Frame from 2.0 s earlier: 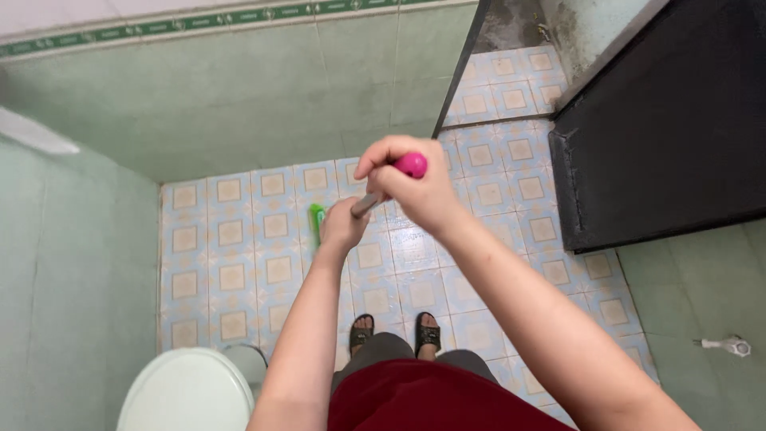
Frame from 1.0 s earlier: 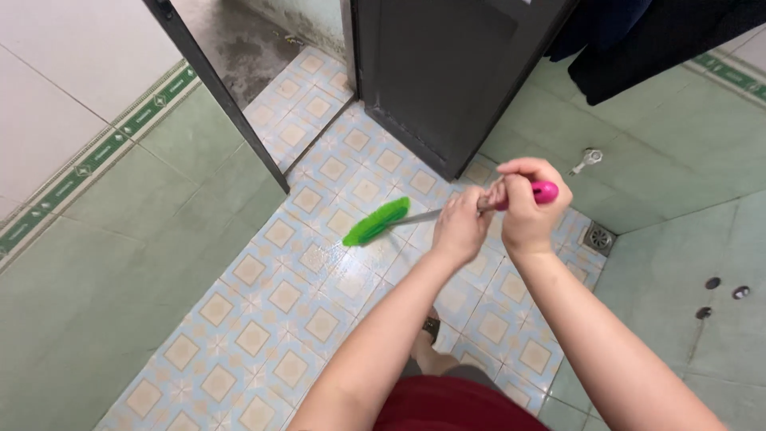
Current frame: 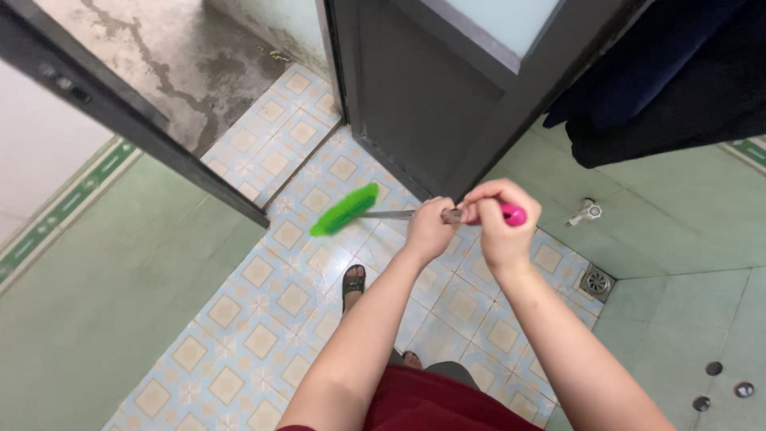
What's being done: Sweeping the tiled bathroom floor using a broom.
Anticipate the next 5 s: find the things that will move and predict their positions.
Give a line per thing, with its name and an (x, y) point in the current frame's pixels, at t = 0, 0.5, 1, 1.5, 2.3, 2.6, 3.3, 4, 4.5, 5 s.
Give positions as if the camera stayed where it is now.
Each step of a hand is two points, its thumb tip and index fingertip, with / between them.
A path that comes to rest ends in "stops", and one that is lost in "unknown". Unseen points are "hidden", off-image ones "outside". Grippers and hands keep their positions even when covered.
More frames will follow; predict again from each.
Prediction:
broom with green bristles and pink grip: (419, 215) (338, 98) (290, 74) (327, 60) (331, 56) (356, 45) (344, 57) (316, 87) (336, 124) (498, 227)
left hand: (455, 217)/(450, 219) (369, 115)/(357, 119) (326, 92)/(318, 100) (364, 69)/(356, 82) (359, 65)/(354, 80) (379, 65)/(377, 67) (364, 78)/(363, 80) (346, 103)/(341, 111) (358, 138)/(358, 142) (497, 235)/(497, 231)
right hand: (482, 197)/(471, 198) (361, 54)/(348, 56) outside (355, 6)/(343, 7) outside outside outside (354, 16)/(339, 12) (378, 75)/(364, 73) (589, 226)/(571, 221)

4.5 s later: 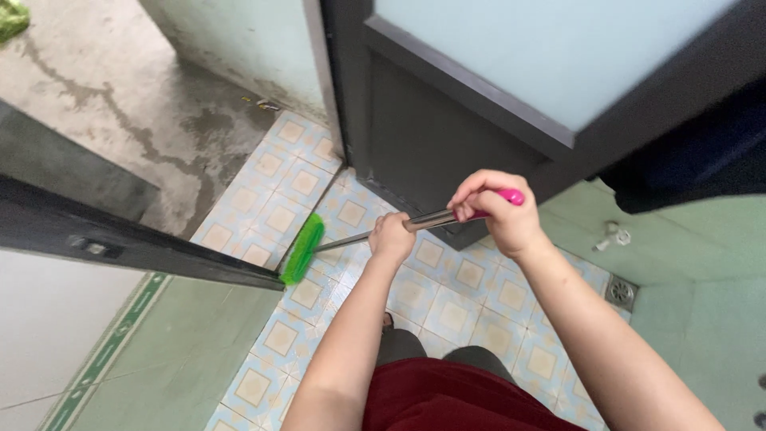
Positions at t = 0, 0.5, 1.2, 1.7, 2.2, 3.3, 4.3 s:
broom with green bristles and pink grip: (405, 226) (602, 321) (600, 318) (472, 248) (582, 287) (459, 204) (426, 174)
left hand: (413, 223)/(411, 224) (579, 310)/(575, 303) (577, 317)/(568, 313) (457, 251)/(453, 249) (561, 288)/(554, 276) (477, 220)/(473, 210) (445, 174)/(435, 183)
right hand: (475, 197)/(460, 196) (747, 350)/(725, 344) (737, 349)/(735, 345) (542, 270)/(540, 267) (702, 310)/(693, 303) (532, 219)/(527, 220) (484, 169)/(480, 170)

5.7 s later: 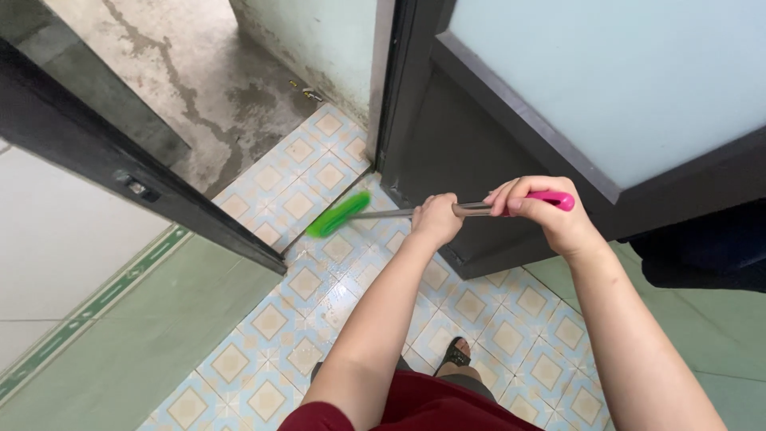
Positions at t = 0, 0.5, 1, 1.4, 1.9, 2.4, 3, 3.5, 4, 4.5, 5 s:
broom with green bristles and pink grip: (445, 211) (433, 218) (454, 208) (515, 232) (465, 224) (475, 197) (492, 200) (433, 197) (448, 230) (544, 248) (364, 385)
left hand: (459, 211)/(455, 212) (447, 208)/(443, 194) (477, 215)/(465, 211) (532, 236)/(524, 240) (475, 227)/(468, 229) (479, 206)/(475, 204) (499, 195)/(488, 208) (449, 201)/(439, 203) (444, 223)/(440, 222) (535, 242)/(531, 240) (372, 350)/(370, 347)
right hand: (512, 204)/(511, 213) (518, 182)/(517, 197) (520, 198)/(520, 214) (644, 186)/(637, 214) (564, 234)/(560, 250) (560, 173)/(557, 192) (591, 160)/(590, 176) (514, 152)/(512, 170) (527, 202)/(534, 219) (667, 213)/(669, 233) (439, 386)/(444, 400)

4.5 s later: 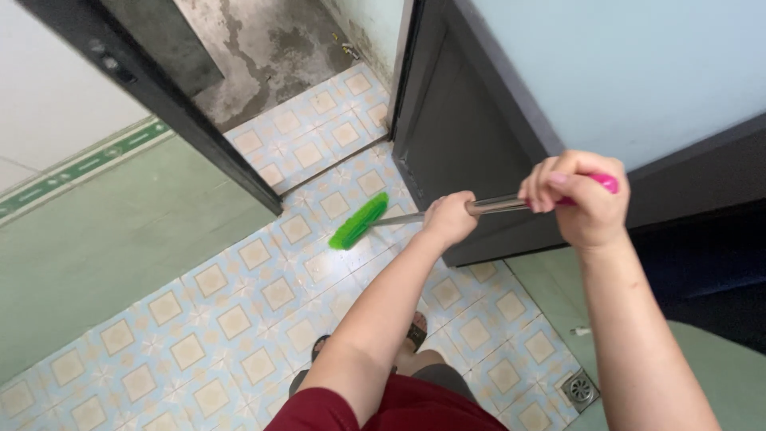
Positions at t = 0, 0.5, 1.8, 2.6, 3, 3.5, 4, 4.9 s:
broom with green bristles and pink grip: (464, 210) (260, 291) (146, 358) (306, 282) (346, 258) (138, 324) outside (326, 243)
left hand: (476, 214)/(473, 212) (294, 276)/(295, 274) (198, 326)/(195, 322) (339, 264)/(339, 255) (384, 255)/(376, 249) (199, 294)/(188, 291) outside (370, 226)/(361, 212)
right hand: (557, 176)/(558, 199) (291, 285)/(296, 302) (132, 361)/(150, 369) (346, 267)/(356, 283) (410, 236)/(406, 243) (168, 299)/(125, 284) outside (367, 193)/(346, 195)

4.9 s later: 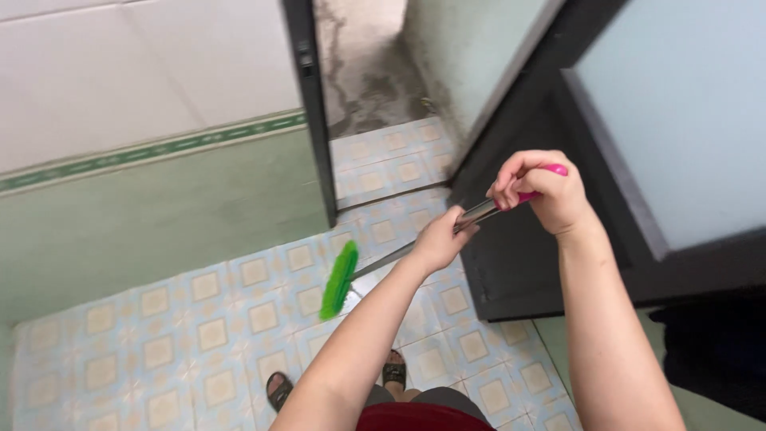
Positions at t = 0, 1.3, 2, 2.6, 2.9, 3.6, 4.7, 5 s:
broom with green bristles and pink grip: (449, 230) (139, 281) (100, 250) (2, 282) outside outside outside outside
left hand: (478, 229)/(470, 217) (192, 267)/(189, 259) (146, 235)/(153, 228) (73, 263)/(79, 259) (51, 230)/(59, 221) outside outside outside
right hand: (521, 187)/(501, 185) (161, 242)/(146, 245) (116, 182)/(106, 189) outside outside outside outside outside

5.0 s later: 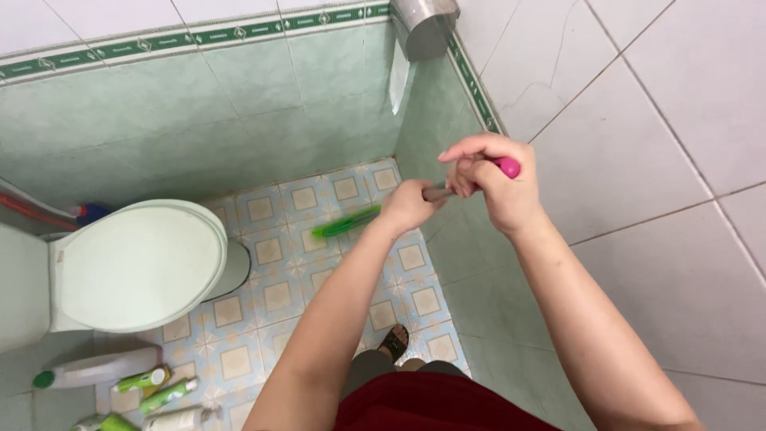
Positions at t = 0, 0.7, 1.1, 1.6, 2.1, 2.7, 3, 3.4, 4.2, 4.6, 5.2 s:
broom with green bristles and pink grip: (425, 195) (383, 193) (298, 271) (216, 322) (178, 357) outside outside outside outside outside outside
left hand: (446, 205)/(433, 204) (400, 192)/(396, 186) (338, 245)/(316, 274) (265, 275)/(261, 287) (228, 301)/(215, 282) (94, 427)/(102, 423) outside outside (14, 360)/(12, 348) outside outside
right hand: (469, 168)/(449, 159) (383, 167)/(358, 155) (272, 198)/(234, 186) (138, 314)/(110, 328) (95, 407)/(46, 425) outside outside outside outside outside outside

